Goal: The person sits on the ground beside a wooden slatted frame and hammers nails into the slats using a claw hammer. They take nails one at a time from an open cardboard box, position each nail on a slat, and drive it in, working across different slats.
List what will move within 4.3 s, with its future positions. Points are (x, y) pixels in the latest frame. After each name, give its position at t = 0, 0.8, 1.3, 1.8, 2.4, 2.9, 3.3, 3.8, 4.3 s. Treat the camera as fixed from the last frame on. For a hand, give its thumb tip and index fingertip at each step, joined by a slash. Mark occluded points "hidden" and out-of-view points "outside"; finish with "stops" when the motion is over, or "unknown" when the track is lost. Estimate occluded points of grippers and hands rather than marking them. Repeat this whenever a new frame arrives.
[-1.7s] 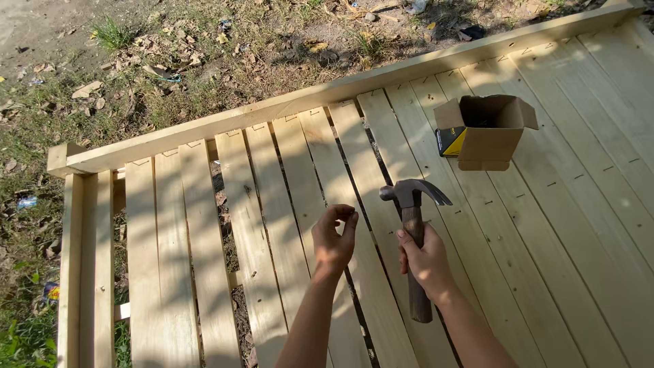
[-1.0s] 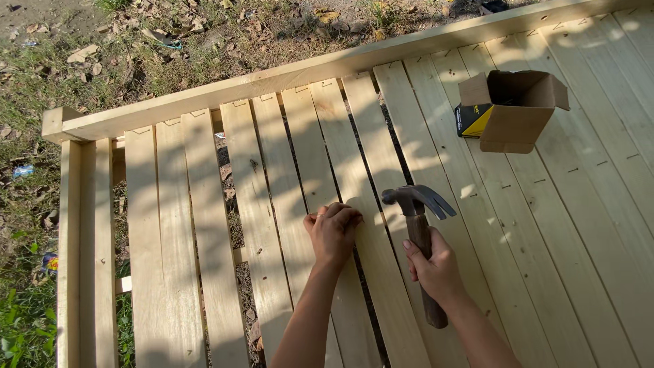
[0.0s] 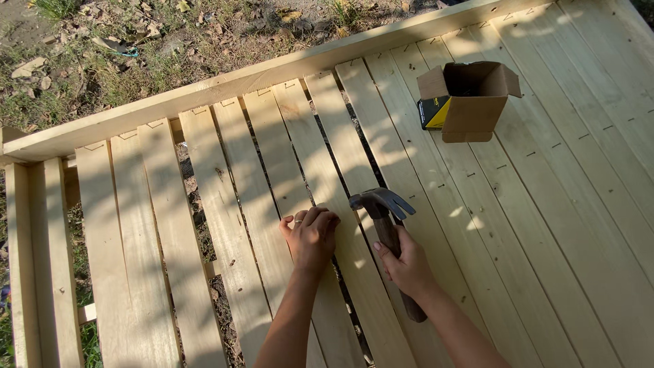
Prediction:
claw hammer with wooden handle: (388, 235) (378, 243) (375, 240) (441, 196) outside outside (617, 140) (602, 124) (529, 131)
open cardboard nail box: (469, 101) (469, 101) (469, 101) (469, 101) (469, 101) (469, 101) (469, 101) (443, 111) (423, 122)
left hand: (334, 219)/(332, 218) (336, 223)/(337, 223) (307, 227)/(312, 200) (345, 181)/(354, 166) (556, 134)/(556, 122) (516, 119)/(517, 112) (457, 112)/(456, 96) (443, 102)/(441, 94) (425, 101)/(426, 105)
right hand: (376, 243)/(380, 239) (369, 259)/(377, 240) (367, 256)/(377, 251) (430, 199)/(445, 213) outside (630, 150)/(636, 150) (595, 149)/(604, 147) (580, 124)/(593, 128) (519, 147)/(522, 145)

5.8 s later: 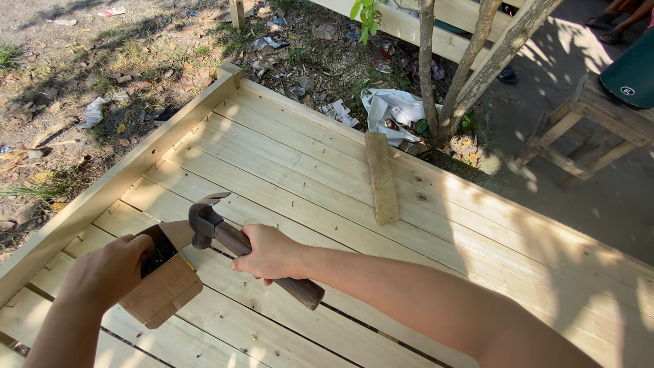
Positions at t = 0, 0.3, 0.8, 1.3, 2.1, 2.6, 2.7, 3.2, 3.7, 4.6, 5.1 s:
claw hammer with wooden handle: (241, 244) (227, 256) (199, 278) (89, 355) outside outside outside outside outside outside outside
left hand: (140, 259)/(147, 252) (127, 254)/(128, 245) (163, 313)/(130, 296) outside outside outside outside outside outside outside outside
right hand: (231, 266)/(241, 258) (217, 280)/(229, 266) (172, 301)/(188, 286) outside/(66, 367) outside outside outside outside outside outside outside

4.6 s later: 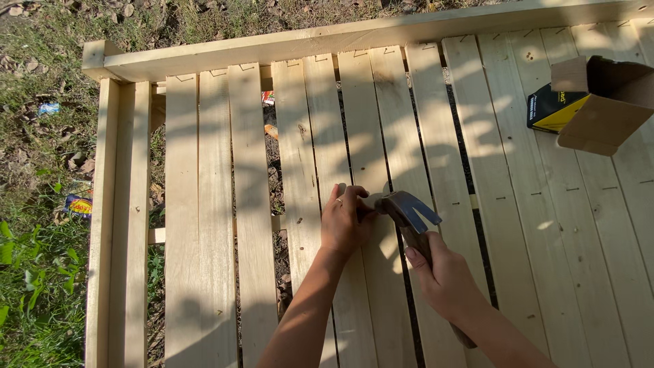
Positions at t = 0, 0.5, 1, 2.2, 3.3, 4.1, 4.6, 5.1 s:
claw hammer with wooden handle: (419, 243) (421, 236) (404, 232) outside outside (397, 162) (412, 228) (412, 230)
small metal nail: hidden hidden hidden hidden hidden (354, 187) (326, 205) (336, 211)
left hand: (373, 210)/(364, 196) (336, 212)/(329, 176) (336, 210)/(334, 175) (554, 90)/(558, 86) (588, 75)/(605, 67) (350, 189)/(362, 176) (330, 206)/(329, 204) (337, 214)/(338, 210)
right hand: (410, 246)/(417, 245) (414, 247)/(420, 242) (399, 241)/(408, 239) outside outside (377, 188)/(397, 175) (390, 238)/(397, 229) (389, 239)/(396, 229)

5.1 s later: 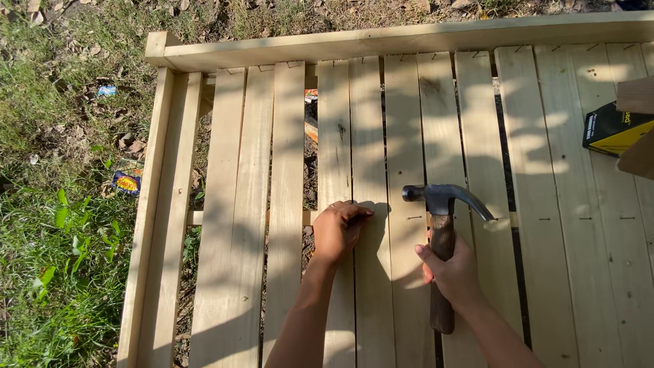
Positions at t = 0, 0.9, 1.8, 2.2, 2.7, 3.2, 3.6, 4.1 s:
claw hammer with wooden handle: (442, 241) (443, 242) (421, 241) (417, 242) (399, 224) outside outside (630, 173)
open cardboard nail box: (625, 129) (625, 129) (625, 129) (625, 129) (625, 129) (625, 129) (608, 136) (471, 141)
left hand: (366, 217)/(368, 213) (367, 221)/(365, 190) (353, 219)/(341, 183) (328, 212)/(321, 181) (330, 203)/(324, 175) (616, 150)/outside (590, 143)/(602, 139) (487, 121)/(489, 115)
right hand: (418, 247)/(426, 239) (419, 248)/(429, 241) (412, 257)/(419, 245) (404, 254)/(415, 244) (395, 236)/(407, 233) outside outside/(652, 187) (602, 172)/(591, 181)

